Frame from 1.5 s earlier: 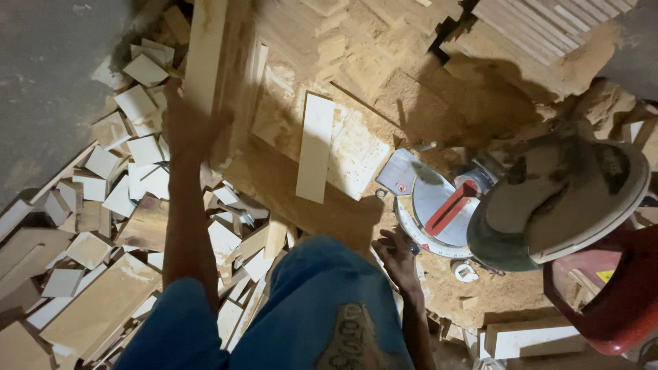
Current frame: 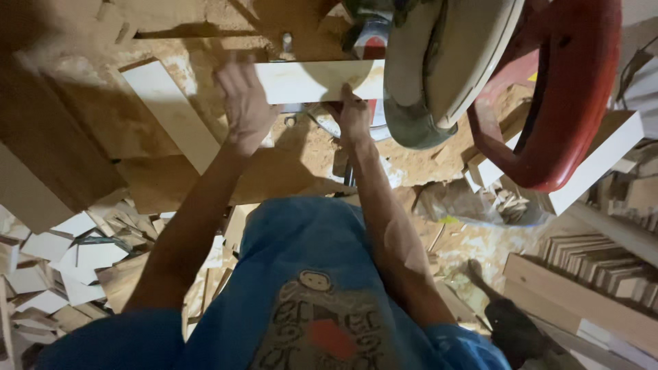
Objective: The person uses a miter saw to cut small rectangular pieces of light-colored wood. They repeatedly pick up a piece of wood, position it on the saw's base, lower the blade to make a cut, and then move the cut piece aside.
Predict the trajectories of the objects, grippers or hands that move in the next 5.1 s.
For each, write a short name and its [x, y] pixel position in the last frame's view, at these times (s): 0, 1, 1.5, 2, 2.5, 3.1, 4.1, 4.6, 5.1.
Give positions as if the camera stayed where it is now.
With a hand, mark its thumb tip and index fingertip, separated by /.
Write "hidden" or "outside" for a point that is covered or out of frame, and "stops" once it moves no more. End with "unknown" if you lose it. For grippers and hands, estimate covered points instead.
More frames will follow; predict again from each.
light-colored rectangular wood board: [311, 81] [313, 71] [284, 71] [282, 70] [285, 74] [294, 76] [323, 83] [306, 79] [308, 77]
miter saw with red handle: [473, 72] [473, 72] [473, 72] [473, 72] [473, 72] [473, 72] [473, 72] [481, 45] [415, 46]
left hand: [281, 100]/[249, 53] [267, 78]/[244, 78] [246, 83]/[239, 90] [249, 82]/[237, 83] [256, 79]/[238, 83] [241, 85]/[234, 83] [285, 99]/[264, 75] [295, 96]/[299, 91] [306, 105]/[301, 91]
right hand: [342, 86]/[331, 95] [382, 92]/[383, 81] [385, 93]/[380, 95] [379, 89]/[375, 101] [382, 92]/[378, 98] [391, 98]/[386, 97] [381, 125]/[395, 145] [573, 14]/outside [452, 110]/[513, 68]

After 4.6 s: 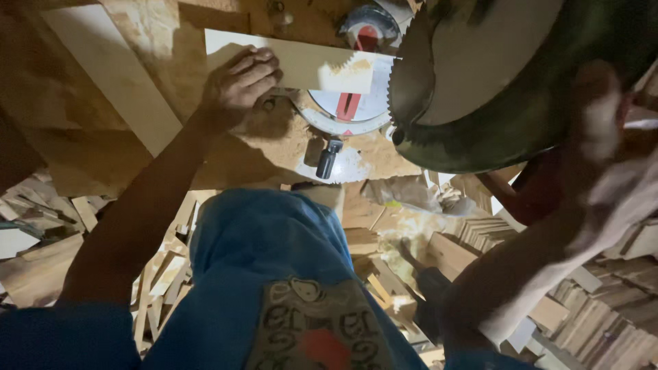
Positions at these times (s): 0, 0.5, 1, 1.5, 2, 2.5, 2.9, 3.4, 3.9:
light-colored rectangular wood board: [290, 64] [291, 61] [296, 62] [296, 59] [307, 60] [299, 63] [294, 63] [270, 62] [229, 58]
miter saw with red handle: [504, 87] [454, 82] [444, 84] [424, 89] [412, 106] [493, 108] [478, 119] stops
left hand: [276, 82]/[281, 77] [287, 93]/[281, 75] [279, 77]/[284, 73] [274, 71]/[284, 69] [276, 67]/[286, 67] [283, 81]/[287, 74] [276, 83]/[282, 72] [229, 55]/[216, 37] [142, 48]/[148, 39]
right hand: [592, 81]/[652, 69] [476, 155]/[523, 113] [470, 151]/[511, 121] [438, 164]/[479, 140] [397, 171]/[452, 151] [587, 151]/[646, 134] [383, 113]/[403, 94] [386, 157]/[392, 150] [404, 172]/[402, 168]

